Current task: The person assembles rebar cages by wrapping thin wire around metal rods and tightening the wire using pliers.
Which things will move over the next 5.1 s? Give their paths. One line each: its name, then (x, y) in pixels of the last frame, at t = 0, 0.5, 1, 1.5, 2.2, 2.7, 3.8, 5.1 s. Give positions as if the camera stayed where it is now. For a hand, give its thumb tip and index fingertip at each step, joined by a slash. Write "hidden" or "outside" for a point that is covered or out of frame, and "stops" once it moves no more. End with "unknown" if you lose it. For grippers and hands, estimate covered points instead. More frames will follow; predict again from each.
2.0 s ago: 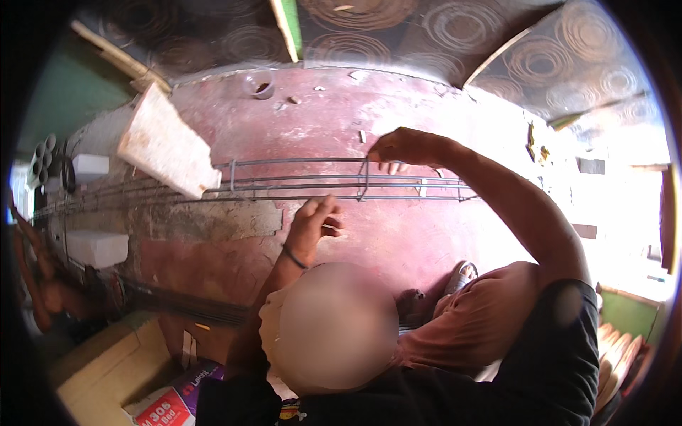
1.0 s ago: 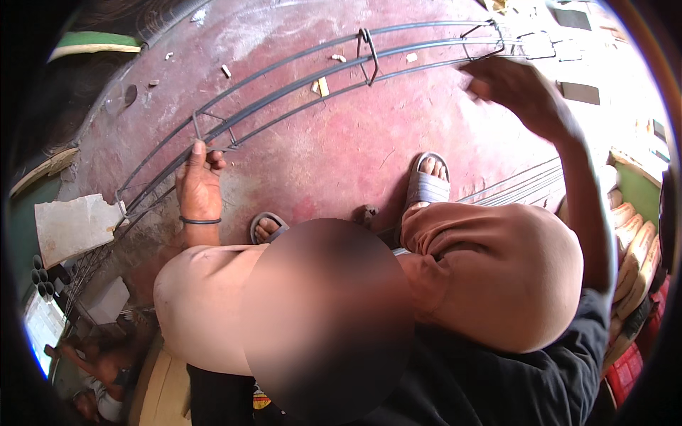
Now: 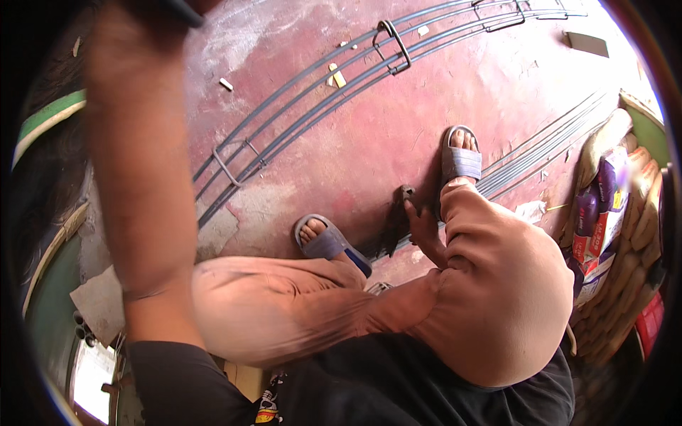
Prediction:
short thin tie wire: hidden hidden hidden (119, 158) (215, 191) (265, 157) (235, 170) (258, 153)

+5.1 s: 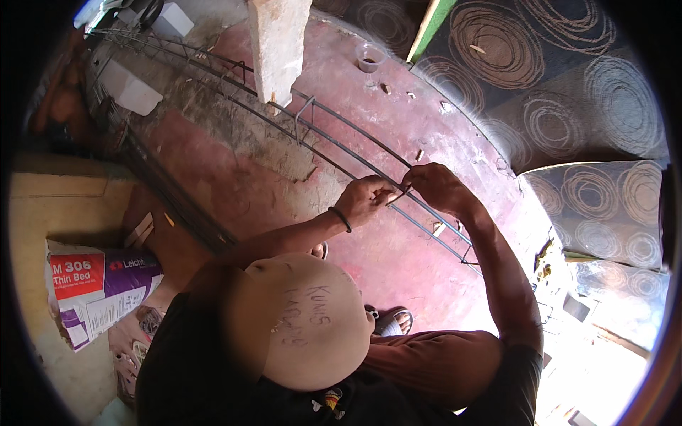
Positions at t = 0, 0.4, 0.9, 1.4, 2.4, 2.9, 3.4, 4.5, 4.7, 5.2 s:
metal pincer pliers: (371, 313) (371, 313) (371, 313) (371, 313) (371, 313) (384, 303) (442, 257) (418, 192) (421, 193) (392, 209)
short thin tie wire: (403, 192) (408, 191) (408, 196) (411, 176) (397, 199) hidden hidden (413, 192) stops
left hand: (394, 195)/(395, 190) (399, 196)/(393, 197) (402, 190)/(402, 186) (410, 192)/(409, 191) (402, 190)/(406, 185) (386, 237)/(390, 230) (422, 270)/(423, 269) (405, 176)/(410, 182) (406, 178)/(412, 190) (418, 209)/(413, 230)
right hand: (416, 182)/(411, 184) (421, 194)/(423, 193) (411, 212)/(411, 209) (409, 168)/(413, 162) (442, 294)/(436, 292) (372, 307)/(372, 293) (431, 282)/(464, 241) (476, 235)/(474, 189) (479, 234)/(478, 196) (424, 247)/(423, 269)

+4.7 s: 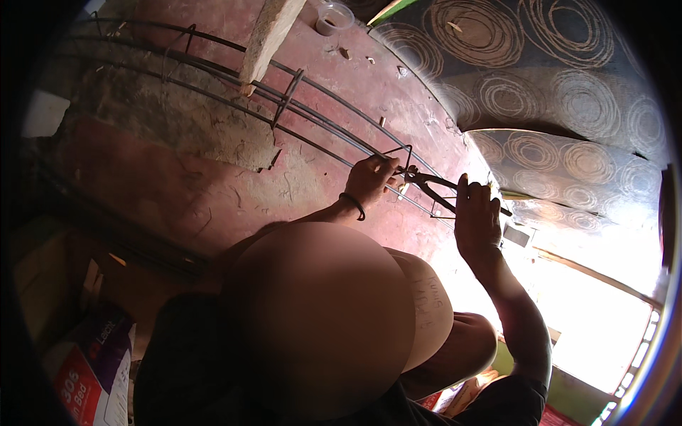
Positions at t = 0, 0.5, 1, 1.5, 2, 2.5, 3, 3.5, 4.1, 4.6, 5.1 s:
metal pincer pliers: (437, 186) (423, 208) (437, 194) (435, 196) (435, 195) (431, 197) (435, 189) (435, 185) (429, 197) (434, 207) (437, 191)
left hand: (396, 159)/(396, 168) (418, 193)/(410, 210) (427, 169)/(439, 181) (425, 171)/(438, 184) (428, 174)/(432, 179) (428, 173)/(436, 187) (432, 171)/(440, 183) (434, 171)/(443, 180) (420, 156)/(438, 170) (441, 172)/(454, 188) (432, 170)/(441, 179)
right hand: (469, 209)/(468, 177) (434, 229)/(434, 247) (476, 220)/(468, 187) (460, 240)/(462, 201) (448, 222)/(452, 225) (465, 235)/(457, 202) (476, 215)/(470, 181) (468, 198)/(470, 189) (452, 230)/(456, 202) (453, 226)/(454, 237) (454, 216)/(458, 205)

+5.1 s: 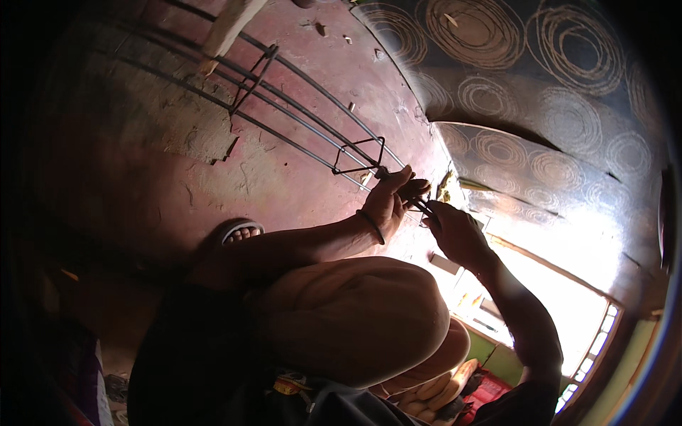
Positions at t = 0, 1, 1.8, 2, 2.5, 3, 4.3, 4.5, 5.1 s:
metal pincer pliers: (416, 201) (407, 221) (413, 228) (415, 239) (337, 218) (334, 214) (348, 221) stops
left hand: (405, 170)/(413, 179) (404, 189)/(413, 196) (409, 186)/(421, 193) (415, 219)/(418, 228) (384, 200)/(379, 195) (385, 164)/(377, 147) (483, 71)/(451, 54) (512, 91)/(479, 64) (101, 161)/(94, 170)
right hand: (426, 221)/(430, 208) (416, 238)/(410, 235) (425, 244)/(420, 260) (416, 262)/(412, 267) (346, 239)/(352, 225) (353, 230)/(361, 215) (352, 281)/(351, 277) (350, 277)/(348, 273) (352, 273)/(349, 270)

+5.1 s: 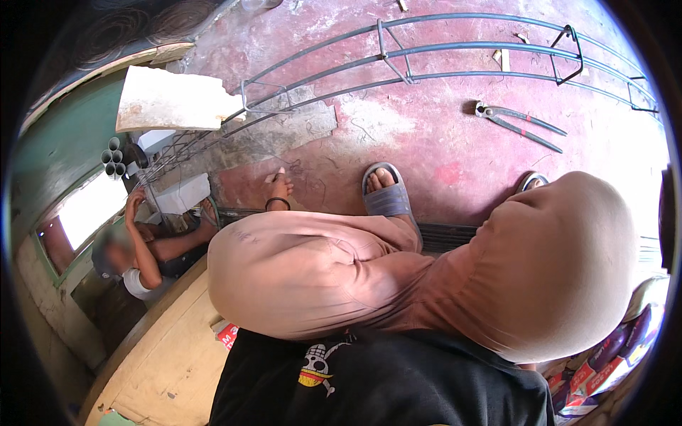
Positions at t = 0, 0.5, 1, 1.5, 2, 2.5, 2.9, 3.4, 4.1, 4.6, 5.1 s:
metal pincer pliers: (516, 121) (516, 121) (516, 121) (516, 121) (516, 121) (516, 121) (516, 121) (516, 121) (516, 121) (513, 121) (518, 146)
thin tie wire: (296, 174) (319, 186) (322, 104) hidden hidden hidden outside hidden hidden (507, 11) (483, 57)
left hand: (286, 164)/(288, 170) (311, 173)/(307, 170) (151, 237)/(142, 234) unknown
right hand: (566, 205)/(565, 202) (579, 198)/(576, 195) unknown

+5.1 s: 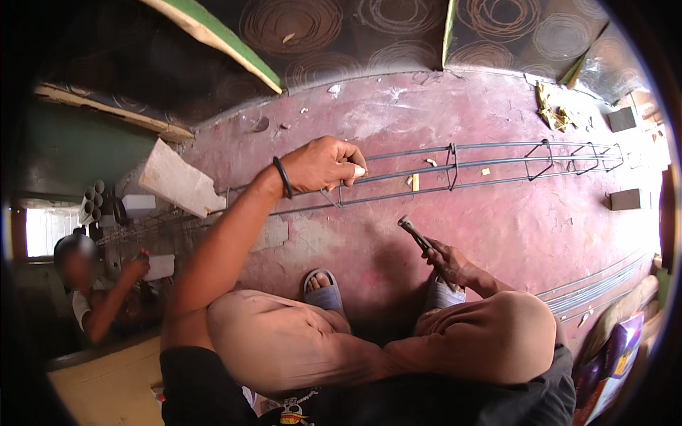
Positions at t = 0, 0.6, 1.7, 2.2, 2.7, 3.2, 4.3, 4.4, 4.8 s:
thin tie wire: (369, 183) (383, 229) hidden (325, 73) (355, 120) (356, 146) (337, 161) (334, 150) (325, 148)
left hand: (363, 167)/(362, 171) (373, 224)/(368, 221) (383, 198)/(379, 195) (286, 48)/(295, 50) (302, 146)/(298, 148) (315, 185)/(316, 175) (310, 187)/(308, 171) stops
right hand: (430, 259)/(425, 243) (426, 253)/(421, 241) (426, 254)/(431, 241) (361, 94)/(347, 78) (382, 100)/(370, 105) (368, 147)/(362, 151) (335, 138)/(331, 145) (337, 132)/(331, 139) (329, 131)/(323, 139)

